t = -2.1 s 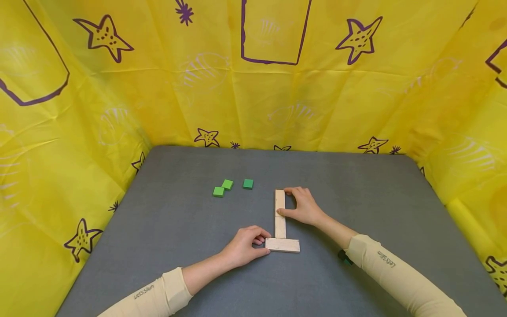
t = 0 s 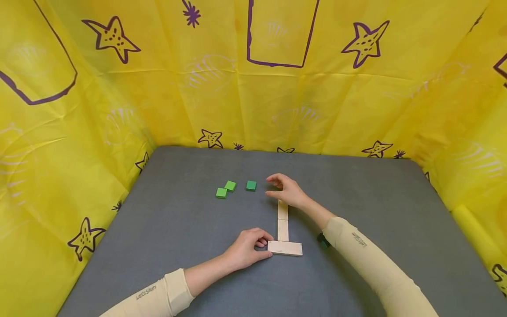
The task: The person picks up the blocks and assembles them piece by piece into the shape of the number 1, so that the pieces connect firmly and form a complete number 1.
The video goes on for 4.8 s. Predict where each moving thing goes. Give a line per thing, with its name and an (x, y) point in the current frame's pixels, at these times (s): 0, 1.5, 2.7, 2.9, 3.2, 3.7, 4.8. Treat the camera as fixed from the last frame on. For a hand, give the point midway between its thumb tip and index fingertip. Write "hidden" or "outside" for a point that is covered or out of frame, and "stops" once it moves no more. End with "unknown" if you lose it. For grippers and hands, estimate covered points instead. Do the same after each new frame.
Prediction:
dark green square block: (251, 185) (251, 185) (252, 185) (253, 185) (256, 182) (265, 179) (278, 182)
right hand: (264, 187) (252, 186) (252, 187) (253, 187) (257, 185) (266, 182) (280, 185)

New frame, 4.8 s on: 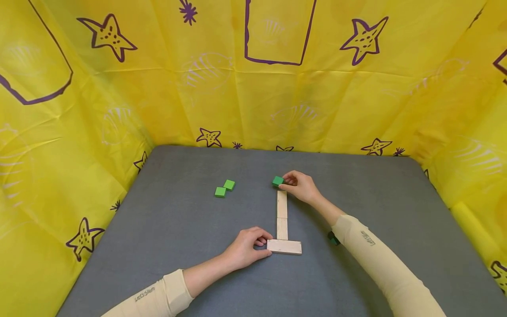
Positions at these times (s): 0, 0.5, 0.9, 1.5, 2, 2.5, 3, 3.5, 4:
left hand: (269, 249) (269, 249) (269, 249) (268, 249) (269, 249) (269, 249) (269, 250) (269, 249) (258, 232)

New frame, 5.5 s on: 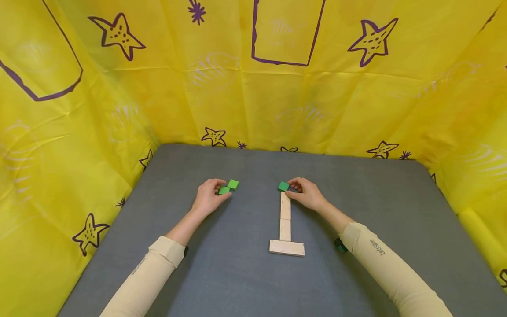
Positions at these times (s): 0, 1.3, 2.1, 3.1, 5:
light green square block: (224, 190) (224, 191) (238, 189) (261, 192) (274, 190)
left hand: (224, 189) (222, 191) (236, 189) (260, 193) (274, 190)

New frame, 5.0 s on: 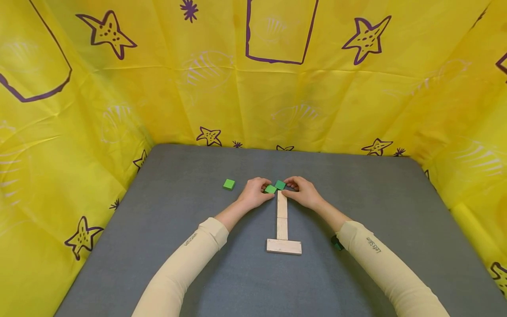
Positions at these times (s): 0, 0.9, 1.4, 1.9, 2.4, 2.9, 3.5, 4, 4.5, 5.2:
left hand: (270, 190) (271, 190) (268, 189) (262, 188) (255, 185) (244, 181) (230, 176) (225, 178) (225, 183) (226, 184)

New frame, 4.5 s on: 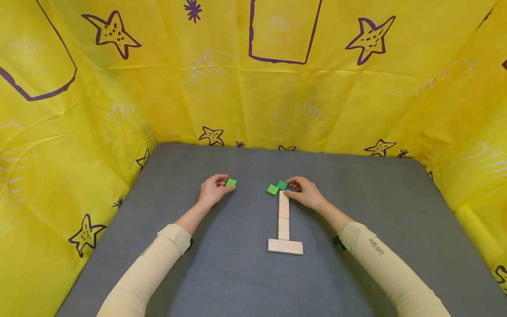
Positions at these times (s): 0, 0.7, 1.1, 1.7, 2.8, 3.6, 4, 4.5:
light green square block: (231, 183) (231, 183) (231, 183) (232, 183) (244, 185) (256, 190) (260, 192) (262, 193)
left hand: (227, 182) (228, 183) (228, 183) (229, 184) (242, 186) (254, 191) (258, 193) (261, 195)

